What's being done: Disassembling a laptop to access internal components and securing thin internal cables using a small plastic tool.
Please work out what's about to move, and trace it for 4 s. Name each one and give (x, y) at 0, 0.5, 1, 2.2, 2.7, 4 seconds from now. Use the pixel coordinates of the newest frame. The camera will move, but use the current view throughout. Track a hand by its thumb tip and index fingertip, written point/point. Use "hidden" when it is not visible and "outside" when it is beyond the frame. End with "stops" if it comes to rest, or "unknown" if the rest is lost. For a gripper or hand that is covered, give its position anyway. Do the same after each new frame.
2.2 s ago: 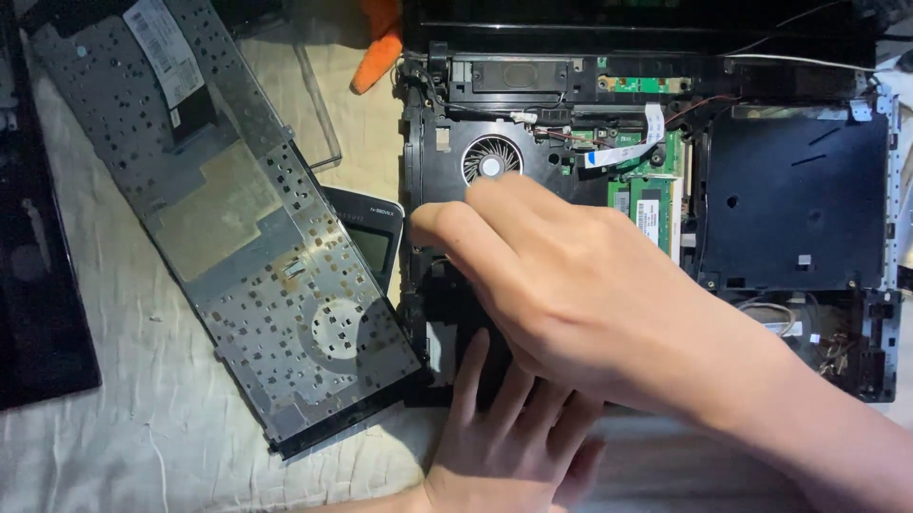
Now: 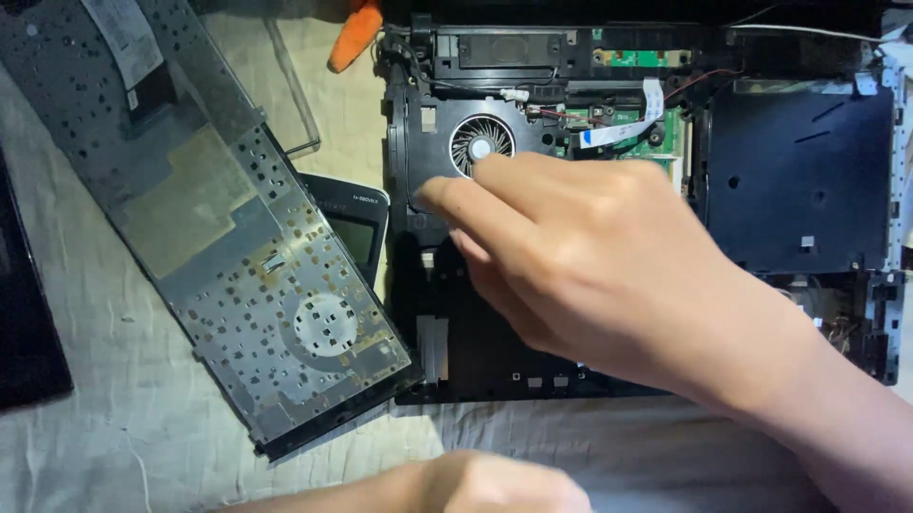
left hand: outside (590, 504)/(580, 508) outside outside outside outside/(555, 511)
right hand: (482, 223)/(451, 205) (455, 257)/(443, 249) (482, 304)/(360, 256) (391, 302)/(491, 302) (403, 301)/(465, 306) (446, 295)/(434, 273)

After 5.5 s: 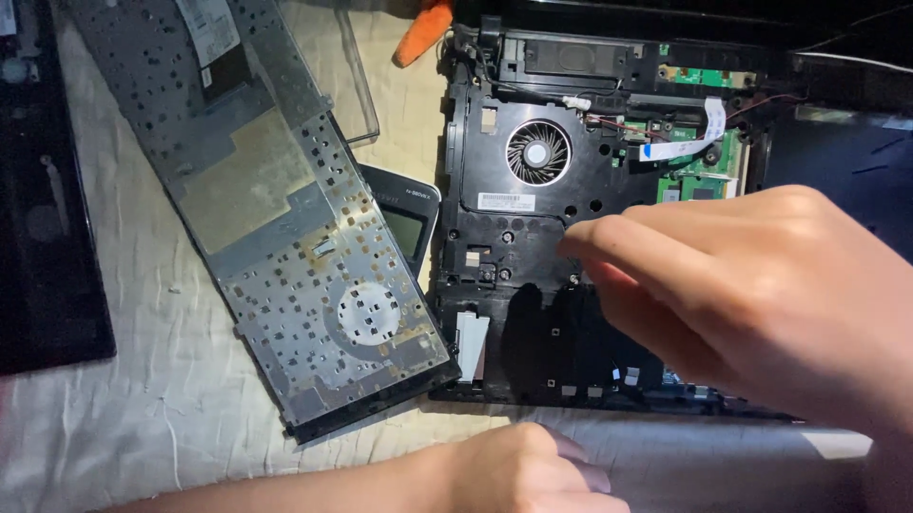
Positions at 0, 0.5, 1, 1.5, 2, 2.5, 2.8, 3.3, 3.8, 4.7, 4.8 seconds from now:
small white screwdriver: hidden hidden hidden hidden hidden hidden hidden hidden (598, 275) (577, 236) (568, 232)
left hand: outside outside outside (606, 500)/outside outside (590, 484)/outside (583, 512)/outside (589, 505)/outside outside stops
right hand: (608, 271)/(585, 250) (558, 294)/(643, 307) (589, 295)/(566, 264) (622, 309)/(565, 273) (673, 321)/(539, 291) (630, 310)/(560, 291) (602, 305)/(563, 266) (610, 292)/(567, 269) (583, 293)/(627, 283) (552, 238)/(543, 219) (545, 235)/(535, 212)

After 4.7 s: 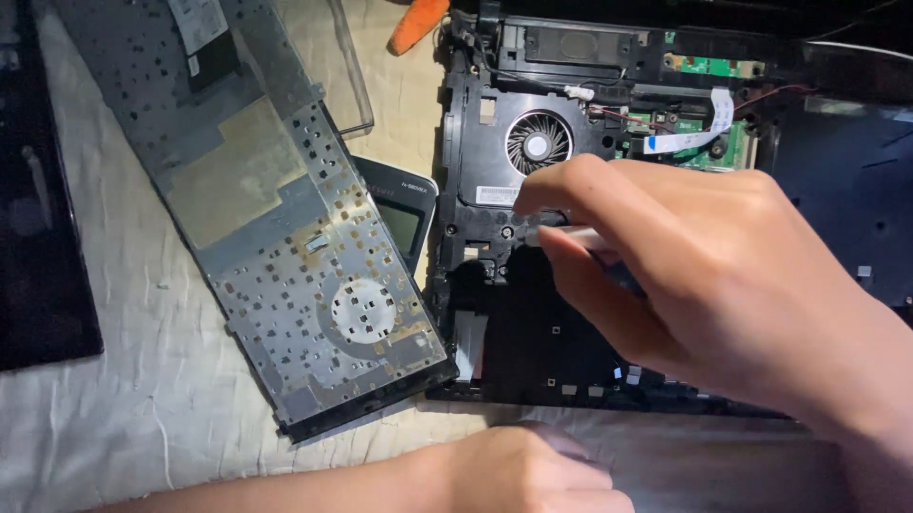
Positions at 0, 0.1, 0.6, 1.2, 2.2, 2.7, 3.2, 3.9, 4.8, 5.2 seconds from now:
small white screwdriver: (579, 237) (570, 232) (564, 229) hidden hidden hidden (519, 238) (540, 236) (514, 242) hidden
left hand: (603, 512)/outside outside (609, 512)/outside outside outside outside (593, 503)/outside (501, 259)/(514, 213) (573, 277)/(544, 209) (513, 251)/(549, 241)
right hand: (553, 238)/(544, 219) (546, 235)/(535, 212) (545, 232)/(525, 203) (547, 211)/(521, 214) (518, 222)/(536, 226) (536, 242)/(505, 224) (552, 250)/(508, 219) (490, 201)/(519, 55) (478, 276)/(556, 249) (481, 266)/(628, 281)

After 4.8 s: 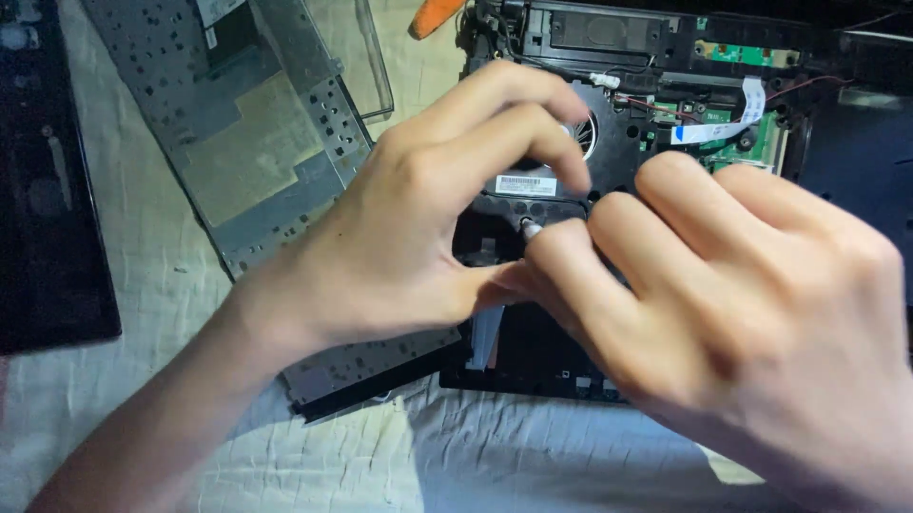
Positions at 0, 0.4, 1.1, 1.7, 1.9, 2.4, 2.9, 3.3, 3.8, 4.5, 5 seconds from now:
small white screwdriver: (532, 231) hidden hidden (560, 223) hidden hidden hidden hidden hidden (561, 282) (548, 272)
left hand: (594, 266)/(565, 197) (529, 241)/(567, 231) (546, 232)/(559, 246) (577, 257)/(556, 232) (538, 238)/(573, 236) (525, 205)/(554, 229) (530, 216)/(597, 155) (452, 225)/(578, 214) (563, 277)/(561, 271) (570, 284)/(535, 271) (556, 306)/(562, 255)
right hand: (494, 264)/(575, 239) (498, 255)/(649, 274) (532, 243)/(624, 237) (499, 247)/(599, 222) (526, 234)/(617, 223) (531, 207)/(615, 267) (587, 216)/(617, 278) (593, 188)/(579, 219) (547, 240)/(552, 245) (500, 317)/(632, 317) (489, 288)/(611, 305)

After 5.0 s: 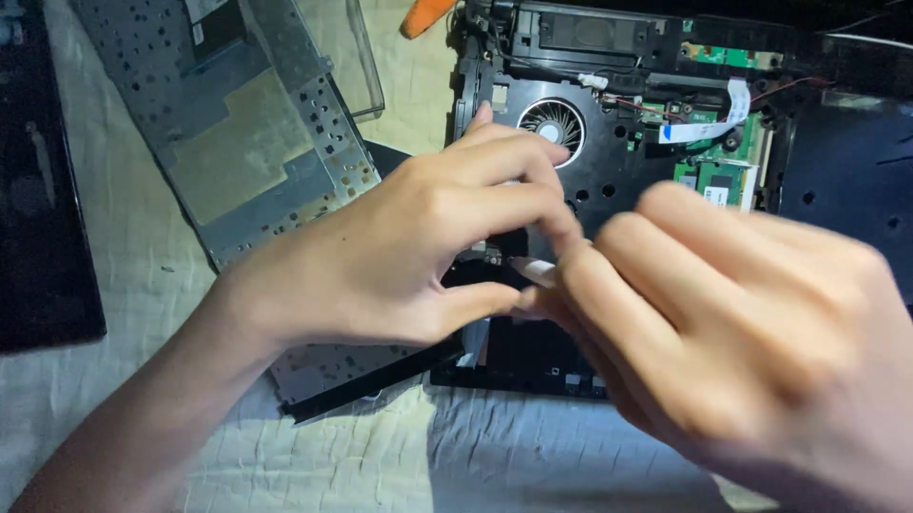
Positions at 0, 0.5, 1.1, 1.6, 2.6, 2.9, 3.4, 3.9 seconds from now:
small white screwdriver: (536, 271) hidden hidden hidden hidden hidden hidden (619, 265)
left hand: (545, 304)/(551, 254) (509, 270)/(575, 288) (530, 275)/(552, 279) (557, 311)/(542, 290) (452, 229)/(577, 211) (429, 240)/(581, 203) (462, 229)/(576, 219) (464, 227)/(572, 218)
right hand: (479, 286)/(599, 303) (511, 289)/(617, 298) (480, 299)/(615, 316) (483, 282)/(613, 293) (565, 277)/(568, 315) (545, 257)/(556, 278) unknown

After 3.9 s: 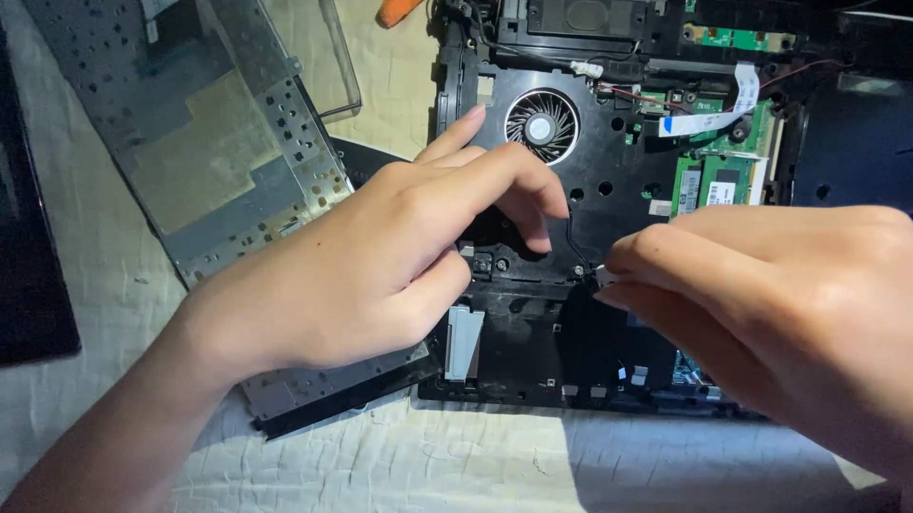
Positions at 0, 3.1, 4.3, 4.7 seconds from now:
small white screwdriver: (606, 275) hidden (649, 302) hidden
left hand: (438, 240)/(550, 230) (627, 277)/(671, 285) (645, 314)/(644, 289) (643, 303)/(689, 262)

